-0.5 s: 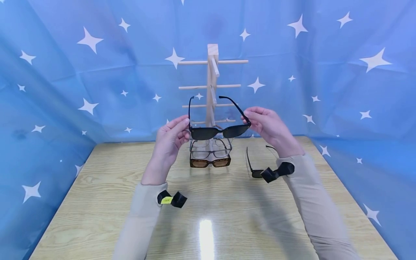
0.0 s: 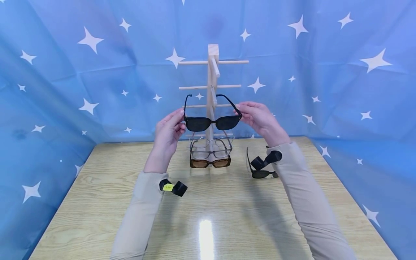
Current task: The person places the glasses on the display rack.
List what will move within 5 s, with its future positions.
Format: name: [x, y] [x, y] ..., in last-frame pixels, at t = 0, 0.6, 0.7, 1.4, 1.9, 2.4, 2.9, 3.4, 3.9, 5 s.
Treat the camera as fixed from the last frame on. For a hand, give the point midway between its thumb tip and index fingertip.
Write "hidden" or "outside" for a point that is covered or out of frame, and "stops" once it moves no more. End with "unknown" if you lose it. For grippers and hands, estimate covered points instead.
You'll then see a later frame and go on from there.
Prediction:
black sunglasses: [268, 173] [268, 173] [268, 173] [268, 173] [268, 173] [268, 173] [268, 173] [268, 173] [268, 173] [277, 172]
left hand: [189, 110] [190, 112] [190, 113] [190, 123] [198, 137] [210, 145] [231, 158] [251, 175] [256, 176] [257, 169]
right hand: [241, 105] [242, 108] [242, 108] [253, 115] [265, 126] [275, 136] [284, 143] [290, 151] [294, 159] [294, 165]

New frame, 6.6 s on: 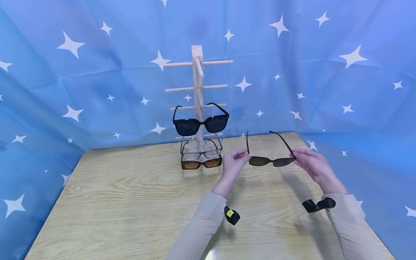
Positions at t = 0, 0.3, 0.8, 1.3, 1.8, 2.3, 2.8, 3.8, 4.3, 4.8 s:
black sunglasses: [271, 161] [274, 158] [281, 154] [285, 148] [282, 139] [265, 129] [236, 118] [202, 99] stops
left hand: [255, 153] [257, 149] [261, 143] [264, 136] [258, 127] [237, 119] [207, 110] [174, 90] [173, 91] [175, 94]
right hand: [299, 153] [303, 150] [310, 144] [317, 138] [317, 127] [299, 111] [268, 100] [234, 85] stops

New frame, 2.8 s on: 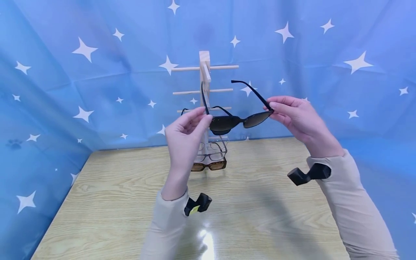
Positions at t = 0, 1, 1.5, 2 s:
black sunglasses: [242, 121] [210, 102] stops
left hand: [213, 112] [182, 93] [181, 94] [183, 97]
right hand: [273, 104] [240, 89] stops

